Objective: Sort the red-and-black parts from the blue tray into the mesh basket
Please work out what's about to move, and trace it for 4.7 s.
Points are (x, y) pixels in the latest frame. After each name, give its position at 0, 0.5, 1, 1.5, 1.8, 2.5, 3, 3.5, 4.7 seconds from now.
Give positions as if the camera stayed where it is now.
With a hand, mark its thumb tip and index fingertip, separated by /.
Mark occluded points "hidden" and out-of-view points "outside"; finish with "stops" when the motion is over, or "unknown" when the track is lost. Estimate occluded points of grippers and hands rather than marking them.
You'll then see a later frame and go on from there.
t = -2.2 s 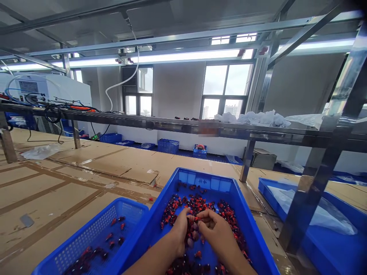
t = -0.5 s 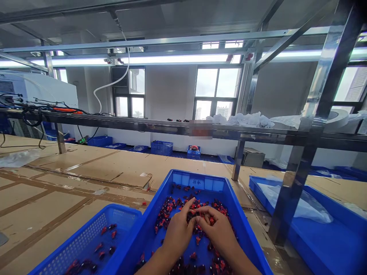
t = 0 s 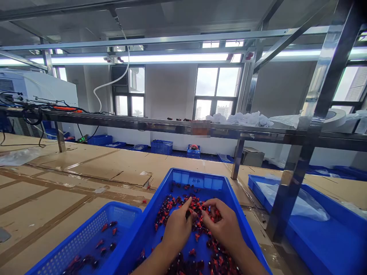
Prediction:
handful of red-and-black parts: (195, 216) (194, 217) (204, 221) (194, 224) (195, 220) (195, 223) stops
right hand: (204, 212)/(205, 208) (200, 218)/(198, 213) (210, 202)/(208, 213) (197, 218)/(194, 221) (210, 215)/(204, 212) (206, 206)/(202, 216) (193, 223)/(193, 224) (204, 207)/(199, 215) (195, 218)/(191, 216)

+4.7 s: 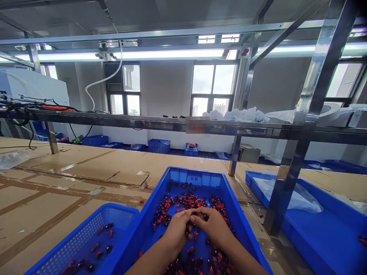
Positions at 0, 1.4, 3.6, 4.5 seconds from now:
handful of red-and-black parts: (190, 222) (192, 219) (186, 216) (187, 212)
left hand: (195, 209)/(196, 213) (189, 199)/(195, 217) (182, 198)/(188, 208) (178, 197)/(182, 196)
right hand: (193, 217)/(189, 214) (196, 216)/(193, 209) (189, 197)/(192, 203) (195, 199)/(195, 209)

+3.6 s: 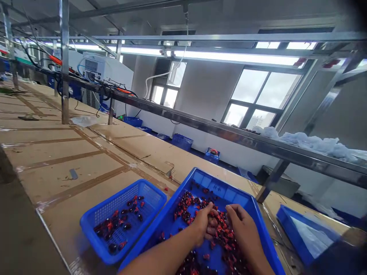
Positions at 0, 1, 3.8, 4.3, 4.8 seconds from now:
handful of red-and-black parts: hidden hidden outside (217, 264) (218, 246)
left hand: (213, 202)/(217, 215) (209, 200)/(211, 200) outside (237, 253)/(235, 259) unknown
right hand: (224, 206)/(225, 212) (228, 210)/(226, 220) (227, 210)/(226, 218) (202, 196)/(200, 201) (182, 190)/(182, 189)

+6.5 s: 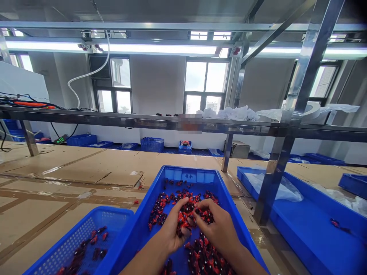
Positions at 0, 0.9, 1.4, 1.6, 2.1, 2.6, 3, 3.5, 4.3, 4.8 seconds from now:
handful of red-and-black parts: (185, 218) (183, 221) (186, 220) (187, 222) (189, 226) (190, 225) (190, 230) (192, 231) (193, 236) (195, 238)
right hand: (198, 214)/(197, 209) (197, 220)/(188, 212) (201, 214)/(197, 209) (210, 207)/(206, 212) (207, 195)/(206, 203) (200, 205)/(200, 204) (200, 209)/(204, 207) (213, 198)/(209, 203) (202, 220)/(203, 212) (218, 233)/(218, 218)

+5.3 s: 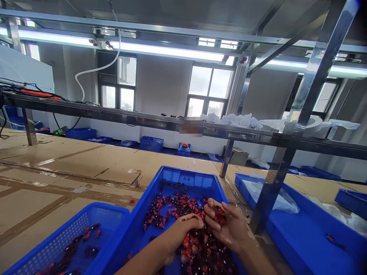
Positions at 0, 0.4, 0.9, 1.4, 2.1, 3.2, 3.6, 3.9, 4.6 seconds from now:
handful of red-and-black parts: (190, 241) (184, 245) (183, 240) (184, 240) (182, 234) (183, 230) (184, 228) (184, 227) (180, 220)
left hand: (203, 224)/(204, 227) (202, 236)/(207, 234) (199, 228)/(203, 227) (198, 227)/(200, 227) (195, 219)/(199, 221) (193, 209)/(194, 219) (191, 208)/(194, 218) (192, 208)/(194, 215) (185, 199)/(187, 204)
right hand: (219, 204)/(214, 208) (198, 228)/(191, 224) (200, 220)/(198, 213) (213, 205)/(209, 210) (199, 219)/(197, 214) (197, 227)/(190, 218) (199, 219)/(197, 212) (202, 217)/(201, 212) (196, 211)/(195, 215)

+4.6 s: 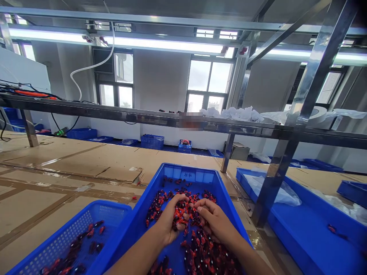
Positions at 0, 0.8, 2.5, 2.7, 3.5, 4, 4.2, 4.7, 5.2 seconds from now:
handful of red-and-black parts: (181, 215) (181, 215) hidden hidden (174, 218) (173, 226) (172, 223) (173, 225) (175, 219)
right hand: (197, 206)/(196, 210) (194, 215)/(195, 213) (119, 204)/(124, 201) (155, 197)/(158, 196) (178, 224)/(173, 217) (176, 219)/(172, 213) (175, 220)/(170, 212) (179, 217)/(176, 209) (187, 203)/(183, 199)

